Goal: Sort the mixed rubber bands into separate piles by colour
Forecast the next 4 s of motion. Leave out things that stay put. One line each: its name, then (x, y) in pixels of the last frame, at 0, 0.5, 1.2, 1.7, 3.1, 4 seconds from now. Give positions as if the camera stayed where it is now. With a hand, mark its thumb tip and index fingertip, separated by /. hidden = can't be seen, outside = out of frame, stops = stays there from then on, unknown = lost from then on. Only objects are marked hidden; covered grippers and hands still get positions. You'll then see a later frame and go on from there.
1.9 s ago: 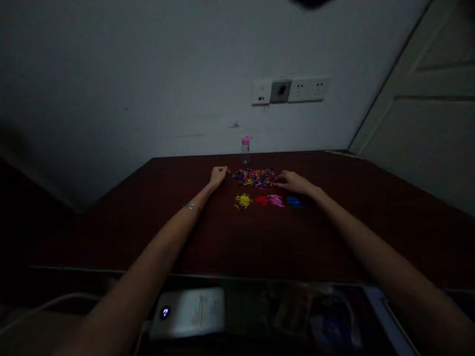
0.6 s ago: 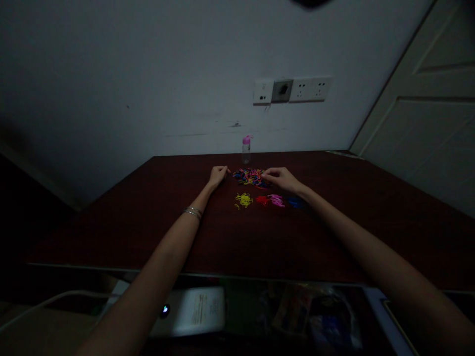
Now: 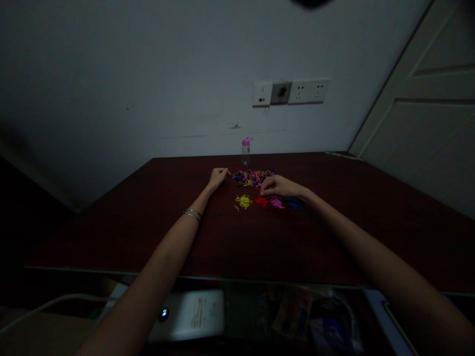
left hand: (228, 168)/(230, 175) (230, 171)/(231, 177) (229, 173)/(231, 177) (229, 173)/(231, 178) (251, 190)/(253, 189) (248, 189)/(252, 189)
right hand: (262, 195)/(262, 196) (269, 186)/(268, 186) (265, 190)/(265, 191) (269, 184)/(268, 186) (286, 180)/(285, 182) (288, 184)/(286, 184)

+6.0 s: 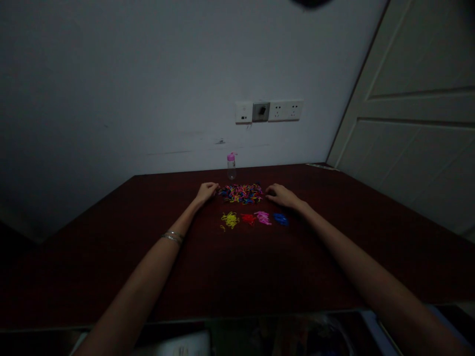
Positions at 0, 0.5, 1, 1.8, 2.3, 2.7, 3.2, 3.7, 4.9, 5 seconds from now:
pink rubber band: hidden hidden hidden (249, 191) (246, 197) (258, 207) (263, 214) hidden hidden hidden
red rubber band: hidden hidden hidden (252, 191) (260, 193) (262, 194) (263, 193) (249, 211) hidden hidden
left hand: (219, 185)/(220, 189) (218, 184)/(219, 189) (217, 184)/(219, 190) (247, 192)/(250, 192) (246, 198)/(244, 203) (256, 208)/(256, 212) (261, 213)/(264, 214) (231, 182)/(233, 185) (238, 204)/(242, 205) (238, 204)/(241, 205)
right hand: (267, 197)/(266, 194) (266, 193)/(261, 188) (275, 192)/(270, 187) (255, 193)/(254, 185) (264, 194)/(262, 187) (268, 195)/(263, 190) (268, 193)/(265, 189) (253, 212)/(247, 207) (267, 187)/(263, 187) (269, 188)/(267, 188)

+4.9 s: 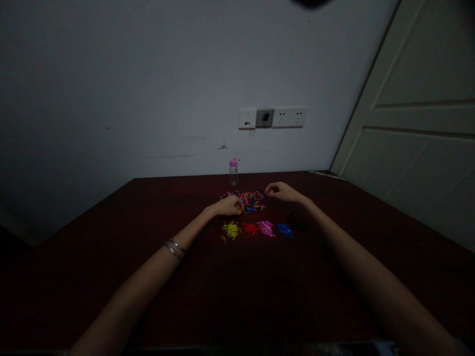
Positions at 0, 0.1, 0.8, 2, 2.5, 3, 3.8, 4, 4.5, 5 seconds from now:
red rubber band: (242, 211) (242, 211) (249, 222) hidden hidden hidden hidden hidden hidden hidden
pink rubber band: hidden hidden hidden hidden hidden hidden (224, 194) (249, 196) (264, 219) hidden
left hand: (239, 213)/(243, 213) (239, 213)/(242, 214) (246, 222)/(249, 222) (221, 194)/(221, 195) (222, 195)/(221, 195) (223, 201)/(221, 200) (224, 194)/(223, 195) (248, 196)/(247, 197) (265, 218)/(264, 217) (236, 196)/(237, 197)
right hand: (269, 196)/(266, 195) (272, 197)/(269, 196) (275, 198)/(273, 197) (269, 202)/(263, 199) (272, 209)/(264, 208) (277, 199)/(273, 198) (279, 199)/(274, 198) (278, 199)/(274, 199) (278, 199)/(274, 199) (274, 200)/(270, 200)

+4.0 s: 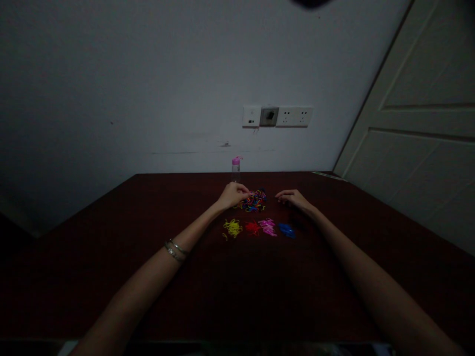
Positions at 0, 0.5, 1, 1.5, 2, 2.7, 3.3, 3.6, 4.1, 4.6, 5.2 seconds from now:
pink rubber band: (252, 195) (266, 218) hidden hidden hidden hidden hidden hidden hidden hidden hidden
yellow rubber band: hidden hidden hidden hidden (262, 206) (234, 221) hidden hidden hidden hidden hidden
blue rubber band: hidden hidden hidden hidden hidden hidden hidden hidden hidden (225, 197) (288, 211)
left hand: (251, 195)/(249, 196) (267, 218)/(266, 216) (238, 195)/(239, 196) (222, 192)/(222, 192) (222, 193)/(222, 194) (223, 193)/(223, 194) (222, 198)/(222, 198) (225, 198)/(222, 198) (222, 199)/(222, 199) (225, 196)/(225, 197) (286, 208)/(289, 210)
right hand: (281, 199)/(276, 198) (280, 199)/(276, 198) (276, 200)/(272, 199) (269, 206)/(265, 205) (267, 208)/(260, 206) (238, 220)/(228, 216) (282, 191)/(279, 190) (288, 193)/(285, 192) stops

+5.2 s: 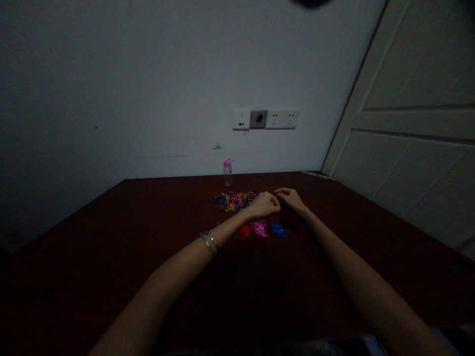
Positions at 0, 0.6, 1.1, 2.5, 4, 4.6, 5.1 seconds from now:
pink rubber band: hidden hidden hidden hidden (259, 205) (268, 222) hidden
left hand: (277, 208)/(280, 210) (236, 179)/(237, 183) (200, 184)/(204, 188) (202, 184)/(205, 189) (256, 206)/(255, 210) (267, 218)/(272, 221) (215, 187)/(215, 192)
right hand: (278, 195)/(274, 194) (277, 196)/(273, 195) (275, 197)/(271, 198) (261, 199)/(258, 198) (266, 198)/(264, 197) (275, 197)/(273, 196) (272, 198)/(269, 196)

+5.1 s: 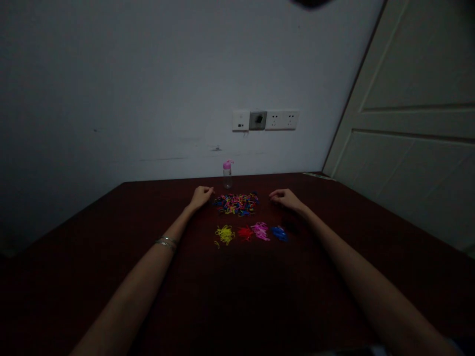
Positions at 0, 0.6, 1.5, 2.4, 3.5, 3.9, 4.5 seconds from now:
blue rubber band: hidden (256, 196) (264, 199) (275, 220) hidden hidden hidden
pink rubber band: hidden hidden hidden hidden (283, 226) (269, 226) hidden
right hand: (273, 200)/(270, 199) (257, 194)/(256, 193) (270, 199)/(269, 201) (278, 221)/(274, 220) (292, 228)/(290, 231) (278, 227)/(275, 229) (277, 223)/(271, 228)

